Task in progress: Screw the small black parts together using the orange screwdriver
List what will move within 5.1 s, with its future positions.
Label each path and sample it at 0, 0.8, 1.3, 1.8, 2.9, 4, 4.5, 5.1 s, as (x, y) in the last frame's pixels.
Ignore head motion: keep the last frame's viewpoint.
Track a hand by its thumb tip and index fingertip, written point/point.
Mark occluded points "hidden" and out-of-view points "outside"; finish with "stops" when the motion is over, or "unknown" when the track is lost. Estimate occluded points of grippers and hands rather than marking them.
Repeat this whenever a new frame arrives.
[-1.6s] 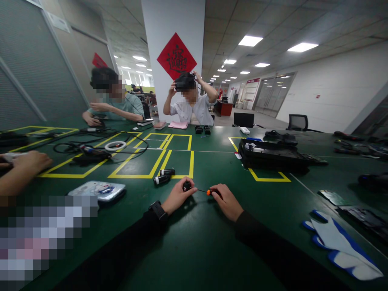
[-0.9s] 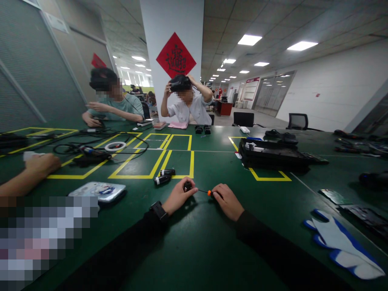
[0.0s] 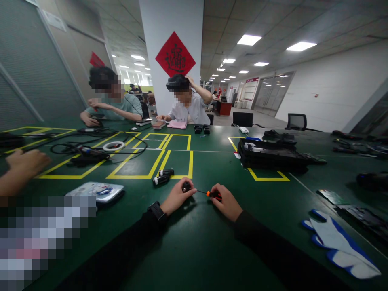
right hand: (213, 199)/(212, 194) (213, 194)/(211, 194) (213, 195)/(212, 191) (214, 195)/(210, 194) (213, 196)/(211, 192) (216, 198)/(211, 188) stops

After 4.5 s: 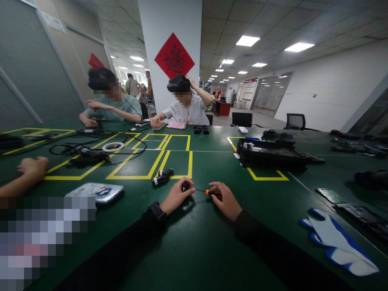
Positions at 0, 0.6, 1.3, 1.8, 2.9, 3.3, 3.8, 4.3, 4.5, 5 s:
right hand: (215, 196)/(210, 185) (214, 195)/(210, 185) (214, 192)/(211, 195) (211, 199)/(211, 194) (210, 198)/(210, 196) (211, 198)/(209, 195) (210, 199)/(209, 193) (211, 197)/(211, 193) stops

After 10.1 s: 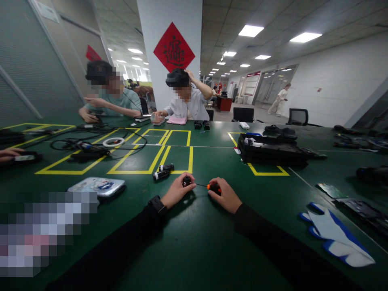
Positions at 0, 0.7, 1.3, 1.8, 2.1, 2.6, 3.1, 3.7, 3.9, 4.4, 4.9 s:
small black plastic part: (186, 181) (186, 181) (185, 181) (191, 185) (192, 184) (190, 192) (205, 191) (256, 151) (279, 165) (294, 172) (294, 172)
left hand: (196, 185)/(194, 181) (195, 184)/(194, 180) (193, 182)/(193, 180) (197, 188)/(197, 184) (199, 187)/(197, 184) (189, 176)/(199, 177) (202, 193)/(206, 184) (202, 200)/(201, 181) (200, 198)/(198, 184) (199, 191)/(196, 189) (198, 191)/(193, 191)
right hand: (211, 191)/(210, 185) (212, 189)/(210, 186) (213, 189)/(214, 187) (212, 192)/(213, 190) (210, 191)/(210, 189) (191, 206)/(193, 182) (197, 202)/(208, 174) (252, 153)/(254, 147) (276, 167)/(281, 160) (292, 177)/(292, 169) (294, 177)/(295, 168)

